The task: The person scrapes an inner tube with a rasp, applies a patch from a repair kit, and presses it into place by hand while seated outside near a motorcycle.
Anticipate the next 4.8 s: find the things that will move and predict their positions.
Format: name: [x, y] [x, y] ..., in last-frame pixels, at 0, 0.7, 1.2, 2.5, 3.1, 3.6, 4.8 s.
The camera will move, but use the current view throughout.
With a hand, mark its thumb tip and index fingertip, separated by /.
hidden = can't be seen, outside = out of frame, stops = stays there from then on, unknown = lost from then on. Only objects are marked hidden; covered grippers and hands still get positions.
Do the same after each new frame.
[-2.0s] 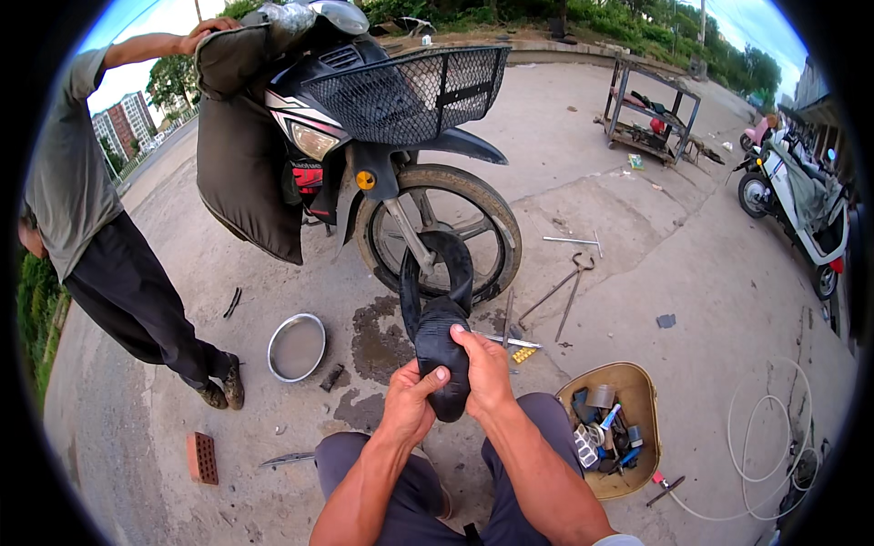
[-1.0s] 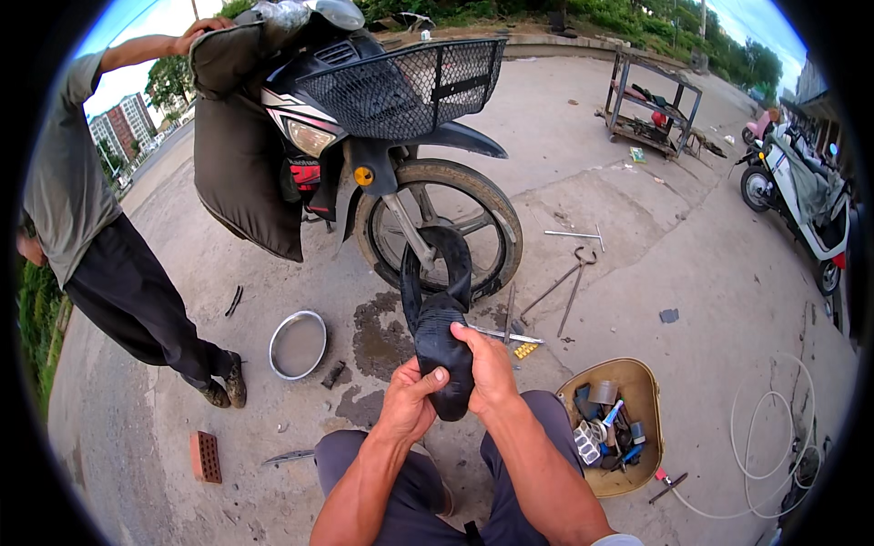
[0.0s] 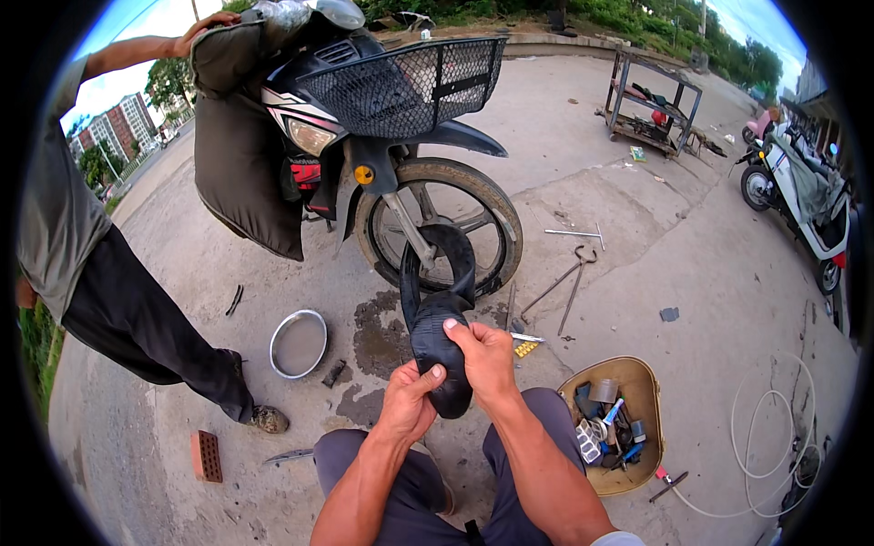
black rubber inner tube: [437, 324] [435, 325] [441, 323] [427, 341] [427, 341] [410, 338] [469, 333]
left hand: [441, 367]/[449, 355] [441, 368]/[450, 353] [450, 377]/[454, 359] [443, 386]/[447, 370] [387, 398]/[394, 372] [370, 385]/[377, 367] [467, 373]/[465, 351]
right hand: [451, 321]/[452, 349] [451, 324]/[441, 334] [457, 320]/[454, 341] [519, 335]/[511, 345] [583, 500]/[584, 497] [535, 458]/[537, 455] [647, 499]/[658, 497]

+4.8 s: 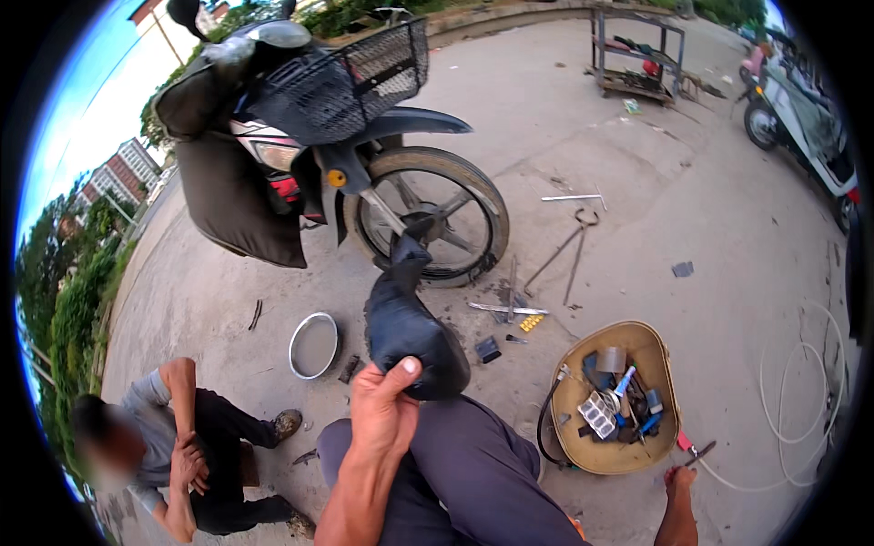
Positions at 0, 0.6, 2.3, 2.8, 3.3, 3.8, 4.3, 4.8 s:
black rubber inner tube: [407, 328] [371, 332] [341, 337] [348, 335] stops
rusty metal rasp: [696, 457] [691, 383] [373, 377] [362, 365] [355, 335] [366, 374] [376, 392] [355, 352]
left hand: [408, 367]/[409, 346] [400, 378]/[403, 360] [372, 384]/[377, 372] [384, 386]/[389, 374] [383, 389]/[389, 374] [384, 390]/[390, 378] [381, 386]/[386, 372] [387, 387]/[393, 375]
right hand: [677, 466]/[689, 461] [693, 427]/[692, 430] [450, 447]/[426, 418] [443, 434]/[417, 404] [441, 416]/[419, 382] [447, 447]/[432, 418] [456, 452]/[434, 426] [438, 426]/[419, 394]

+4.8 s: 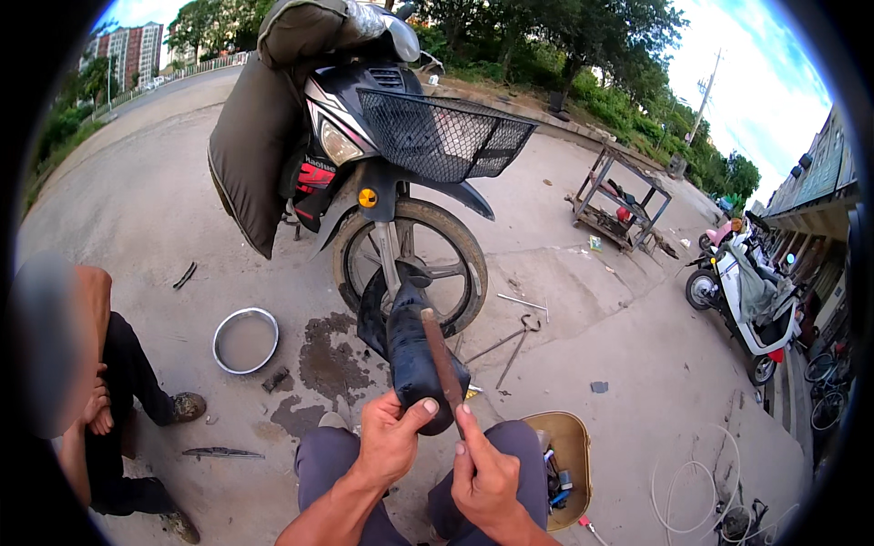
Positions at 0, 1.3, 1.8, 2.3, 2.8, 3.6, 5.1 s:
rusty metal rasp: [442, 363] [462, 366] [456, 411] [446, 382] [439, 363] [444, 356] [437, 361]
right hand: [466, 449]/[469, 416] [481, 453]/[484, 420] [478, 473]/[476, 446] [471, 459]/[471, 428] [473, 449]/[474, 415] [473, 446]/[478, 410] [462, 448]/[466, 414]

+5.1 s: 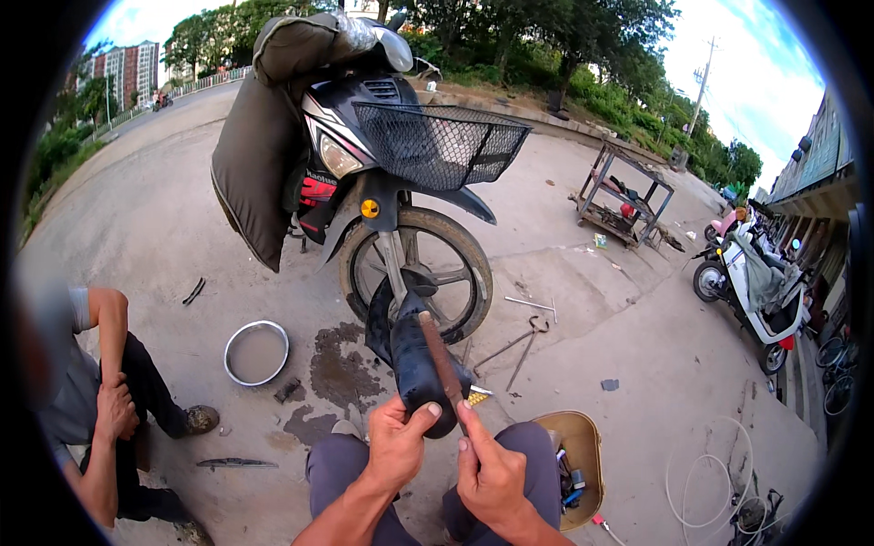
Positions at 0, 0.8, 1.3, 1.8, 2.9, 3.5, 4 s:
rusty metal rasp: [442, 366] [480, 368] [463, 407] [441, 366] [442, 374] [452, 405] [455, 383]
right hand: [469, 450]/[472, 416] [491, 452]/[497, 418] [478, 475]/[478, 443] [473, 447]/[474, 413] [472, 452]/[473, 419] [473, 477]/[474, 447] [474, 459]/[476, 428]

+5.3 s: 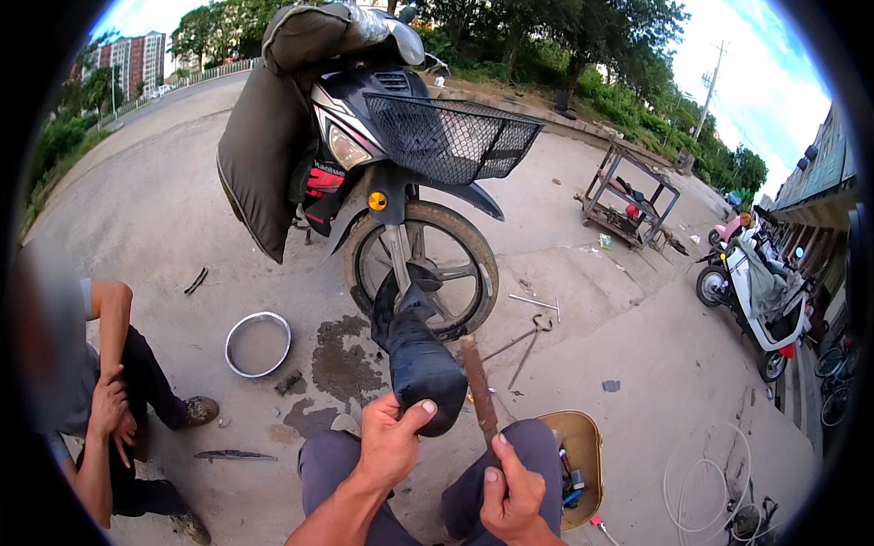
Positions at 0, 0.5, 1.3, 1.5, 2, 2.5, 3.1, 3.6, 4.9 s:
black rubber inner tube: [415, 351] [419, 347] [422, 345] [426, 348] [424, 350] [429, 347] [432, 347] [426, 349] [435, 351]
rusty metal rasp: [479, 390] [454, 390] [456, 382] [492, 363] [453, 375] [463, 385] [471, 397] [454, 378] [476, 415]
left hand: [432, 406]/[438, 390] [439, 406]/[443, 393] [444, 408]/[450, 396] [444, 403]/[449, 389] [445, 406]/[451, 391] [452, 407]/[458, 398] [455, 406]/[461, 394] [450, 409]/[456, 396] [458, 413]/[464, 398]
right hand: [485, 467]/[490, 438] [472, 465]/[472, 434] [480, 455]/[480, 423] [500, 446]/[508, 414] [483, 456]/[482, 423] [487, 470]/[488, 441] [492, 470]/[496, 441] [480, 461]/[483, 431] [490, 482]/[494, 454]

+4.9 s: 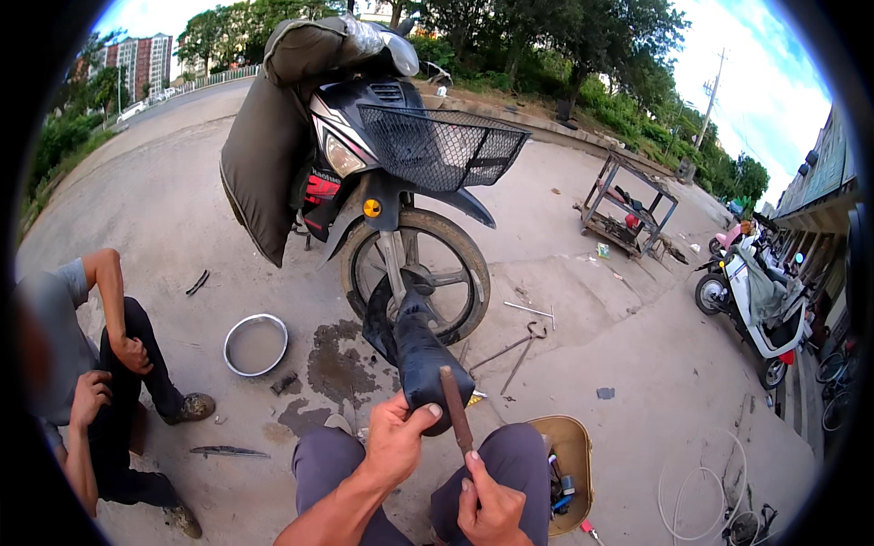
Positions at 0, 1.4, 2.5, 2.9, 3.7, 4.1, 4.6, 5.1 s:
black rubber inner tube: [417, 348] [392, 345] [402, 344] [394, 347] [411, 354] [400, 354] [418, 353] [408, 348]
rusty metal rasp: [456, 411] [458, 379] [462, 380] [449, 384] [461, 399] [438, 390] [453, 417] [442, 385]
left hand: [438, 408]/[444, 394] [436, 405]/[446, 393] [431, 406]/[440, 388] [440, 408]/[447, 397] [462, 408]/[452, 409] [436, 409]/[437, 403] stops
right hand: [470, 479]/[473, 450] [465, 443]/[473, 410] [455, 449]/[471, 416] [450, 443]/[462, 412] [466, 451]/[476, 417] [452, 456]/[456, 421] [473, 487]/[477, 456] [464, 466]/[467, 433]

